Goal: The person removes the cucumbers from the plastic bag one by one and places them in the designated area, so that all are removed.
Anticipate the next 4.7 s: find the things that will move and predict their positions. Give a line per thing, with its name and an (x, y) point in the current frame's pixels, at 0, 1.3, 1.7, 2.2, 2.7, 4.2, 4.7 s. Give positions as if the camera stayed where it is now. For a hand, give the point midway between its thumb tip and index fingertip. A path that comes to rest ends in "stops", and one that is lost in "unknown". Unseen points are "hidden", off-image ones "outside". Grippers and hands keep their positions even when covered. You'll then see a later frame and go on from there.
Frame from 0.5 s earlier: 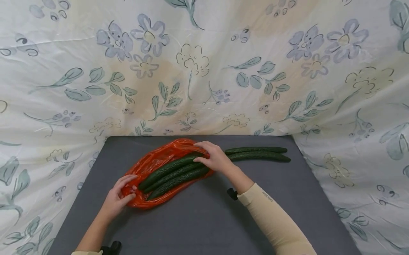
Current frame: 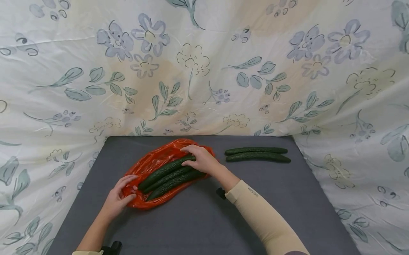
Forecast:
curved green cucumber: (171, 167) (172, 166) (172, 166) (171, 168) (171, 168) (185, 159) (198, 155)
right hand: (182, 158) (174, 165) (174, 165) (174, 166) (176, 166) (206, 155) (217, 153)

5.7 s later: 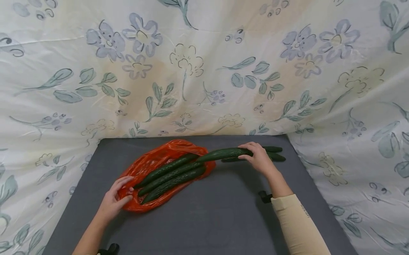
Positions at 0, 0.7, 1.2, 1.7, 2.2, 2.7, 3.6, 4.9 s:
curved green cucumber: (234, 152) (254, 156) (256, 160) (257, 162) stops
right hand: (240, 153) (260, 157) (261, 160) (262, 162) (259, 162) (252, 155) (233, 151) (189, 159)

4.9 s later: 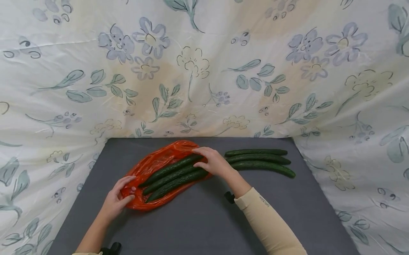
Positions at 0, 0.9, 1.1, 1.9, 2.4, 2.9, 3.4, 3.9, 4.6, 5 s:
dark green cucumber: (177, 183) (177, 183) (177, 183) (178, 182) (176, 177) (175, 172) (174, 168) (188, 166) (216, 163) (228, 162)
right hand: (194, 160) (181, 178) (181, 181) (181, 181) (180, 177) (179, 172) (180, 168) (198, 166) (223, 165) (232, 164)

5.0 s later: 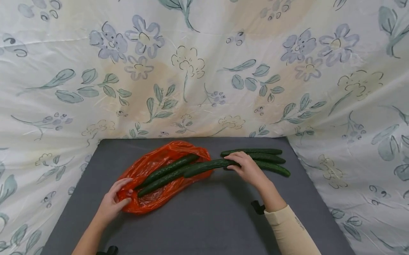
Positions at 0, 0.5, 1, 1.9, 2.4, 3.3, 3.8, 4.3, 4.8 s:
dark green cucumber: (224, 163) (238, 165) (250, 166) (256, 172) stops
right hand: (228, 165) (241, 166) (254, 169) (260, 172) (260, 171) (233, 155) (216, 155) (200, 161) (183, 170)

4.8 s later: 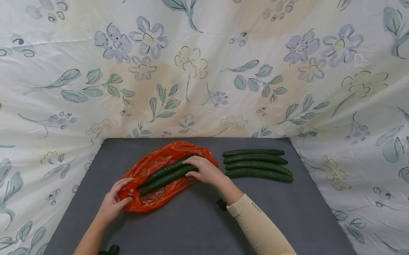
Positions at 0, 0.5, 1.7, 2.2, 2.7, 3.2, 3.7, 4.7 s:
long green cucumber: (173, 176) (173, 176) (172, 177) (169, 175) (169, 167) (200, 162) (234, 168) (261, 181)
right hand: (185, 170) (175, 174) (175, 176) (173, 175) (176, 165) (208, 162) (238, 169) (265, 182)

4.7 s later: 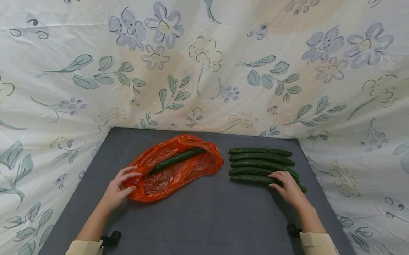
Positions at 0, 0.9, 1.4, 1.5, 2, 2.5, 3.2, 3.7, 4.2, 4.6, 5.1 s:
right hand: (272, 182) (266, 178) (260, 171) (257, 169) (246, 163) (233, 160) (207, 159) (184, 162) (176, 160) (178, 162) (179, 163)

